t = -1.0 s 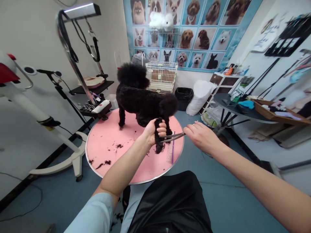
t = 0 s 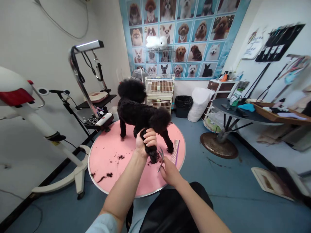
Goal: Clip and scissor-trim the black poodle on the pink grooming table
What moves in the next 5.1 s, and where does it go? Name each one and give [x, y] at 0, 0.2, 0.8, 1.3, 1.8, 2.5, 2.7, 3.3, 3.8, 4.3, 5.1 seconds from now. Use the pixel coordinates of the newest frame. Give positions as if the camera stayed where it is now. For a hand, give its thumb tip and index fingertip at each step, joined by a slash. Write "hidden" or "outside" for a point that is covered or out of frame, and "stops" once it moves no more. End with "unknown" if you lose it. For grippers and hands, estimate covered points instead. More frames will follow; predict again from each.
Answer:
curved steel grooming scissors: [162, 159] [157, 160] [169, 176] [171, 160] [186, 163] [198, 174] [182, 160] [181, 155] [184, 151] [180, 147] [178, 147]
purple-spined metal comb: [175, 152] [175, 152] [175, 152] [175, 152] [185, 152] [185, 169] [168, 169] stops
black poodle: [141, 114] [140, 114] [138, 113] [139, 113] [134, 111] [131, 115] [131, 116] [127, 115] [125, 113] stops
left hand: [149, 130]/[146, 133] [149, 132]/[144, 134] [145, 137]/[144, 136] [172, 135]/[173, 140] [162, 126]/[163, 135] [164, 130]/[162, 132] [163, 130]/[160, 133] [159, 128]/[155, 131] [162, 130]/[157, 131] [164, 129]/[158, 131] [164, 128]/[160, 131]
right hand: [163, 167]/[158, 162] [155, 165]/[152, 159] [172, 167]/[171, 169] [174, 165]/[178, 160] [189, 167]/[187, 169] [186, 170]/[189, 181] [175, 160]/[178, 169] [188, 157]/[183, 155] [193, 146]/[189, 146] [191, 142]/[186, 140] [194, 145]/[185, 138]

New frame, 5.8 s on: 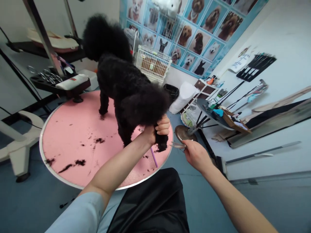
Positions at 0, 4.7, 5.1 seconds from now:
curved steel grooming scissors: [180, 146] [153, 152] [145, 159]
purple-spined metal comb: [152, 155] [153, 141] [141, 147]
black poodle: [124, 83] [117, 83] [105, 87]
left hand: [166, 117]/[158, 120] [111, 106]/[112, 106] [45, 110]/[82, 104]
right hand: [188, 147]/[181, 141] [160, 158]/[159, 156] [150, 167]/[148, 167]

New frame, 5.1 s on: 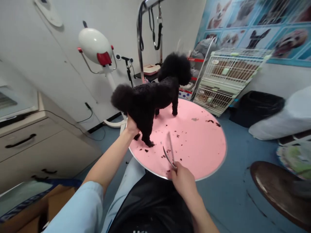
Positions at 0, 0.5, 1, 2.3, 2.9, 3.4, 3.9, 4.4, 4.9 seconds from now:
curved steel grooming scissors: [171, 162] [172, 155] [165, 170] [133, 150] [144, 144] [153, 145] [137, 156] [133, 154] [157, 171]
purple-spined metal comb: [170, 149] [171, 148] [179, 152] stops
left hand: [128, 107]/[141, 106] [148, 130]/[148, 129] [131, 126]/[132, 131] [136, 122]/[130, 126] [137, 123]/[132, 127] unknown
right hand: [171, 171]/[170, 170] [175, 160]/[176, 164] [155, 175]/[154, 172] [139, 152]/[134, 146] [156, 143]/[149, 139] [166, 139]/[160, 139] [134, 160]/[131, 154] [121, 156]/[122, 149] [155, 163]/[152, 162]

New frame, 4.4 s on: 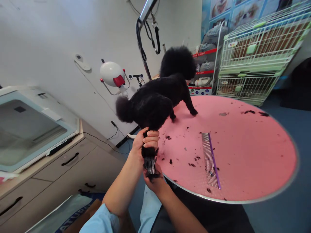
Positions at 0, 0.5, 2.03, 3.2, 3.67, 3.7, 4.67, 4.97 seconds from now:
curved steel grooming scissors: [155, 166] [186, 186] [223, 208] [216, 171] [222, 177] [222, 176] [181, 129] [188, 126]
purple-spined metal comb: [211, 160] [211, 160] [160, 160] [181, 138] [207, 165] [207, 165] [232, 177] [232, 177]
black poodle: [160, 96] [164, 96] [165, 93] hidden [173, 87] [173, 86] [178, 88] [177, 88]
left hand: [152, 128]/[147, 135] [161, 133]/[163, 132] [166, 119]/[170, 108] unknown
right hand: [142, 169]/[142, 160] [182, 176]/[178, 174] [207, 165]/[215, 178] [217, 157]/[223, 166] [242, 180]/[237, 181] [240, 178]/[237, 179] [182, 146]/[182, 137] [189, 144]/[188, 134]

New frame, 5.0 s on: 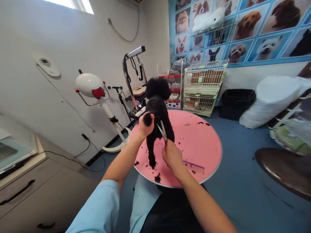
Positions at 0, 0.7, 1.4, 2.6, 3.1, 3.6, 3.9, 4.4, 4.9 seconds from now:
curved steel grooming scissors: [165, 135] [163, 134] [163, 137] [170, 131] [169, 134] [169, 137] [176, 127] [184, 133] [163, 136]
left hand: [153, 113]/[152, 119] [152, 112]/[152, 118] [154, 111]/[153, 118] [165, 109]/[165, 115] [158, 107]/[162, 110] [159, 114]/[162, 115] [164, 137]/[166, 137] [164, 124]/[176, 134] [175, 144]/[173, 145]
right hand: [166, 149]/[166, 141] [165, 147]/[164, 140] [161, 148]/[161, 144] [180, 134]/[177, 135] [171, 145]/[170, 142] [163, 147]/[163, 142] [166, 125]/[157, 124] [168, 132]/[168, 140] [165, 138]/[168, 134]

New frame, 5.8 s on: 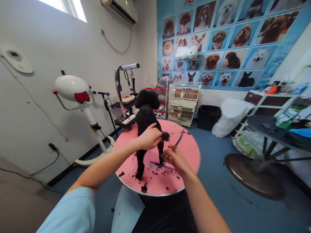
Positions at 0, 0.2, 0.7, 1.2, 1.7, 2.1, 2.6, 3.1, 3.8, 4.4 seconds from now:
curved steel grooming scissors: [176, 144] [162, 157] [163, 150] [161, 147] [163, 145] [167, 147] [169, 147] [172, 172] [176, 154] [161, 201]
purple-spined metal comb: [162, 167] [162, 167] [162, 167] [162, 167] [162, 167] [162, 167] [162, 167] [164, 167] [163, 140] [159, 181]
left hand: [161, 138]/[159, 142] [159, 136]/[157, 140] [157, 137]/[156, 142] [156, 138]/[157, 144] [156, 137]/[156, 142] [156, 136]/[156, 142] [154, 132]/[155, 137] [146, 126]/[149, 129] [141, 125]/[143, 129] [147, 140]/[145, 132]
right hand: [164, 150]/[167, 149] [154, 168]/[157, 158] [164, 160]/[160, 156] [162, 159]/[159, 153] [167, 160]/[162, 152] [172, 159]/[165, 154] [172, 157]/[168, 153] [176, 176]/[175, 171] [177, 147]/[174, 147] [171, 198]/[168, 196]

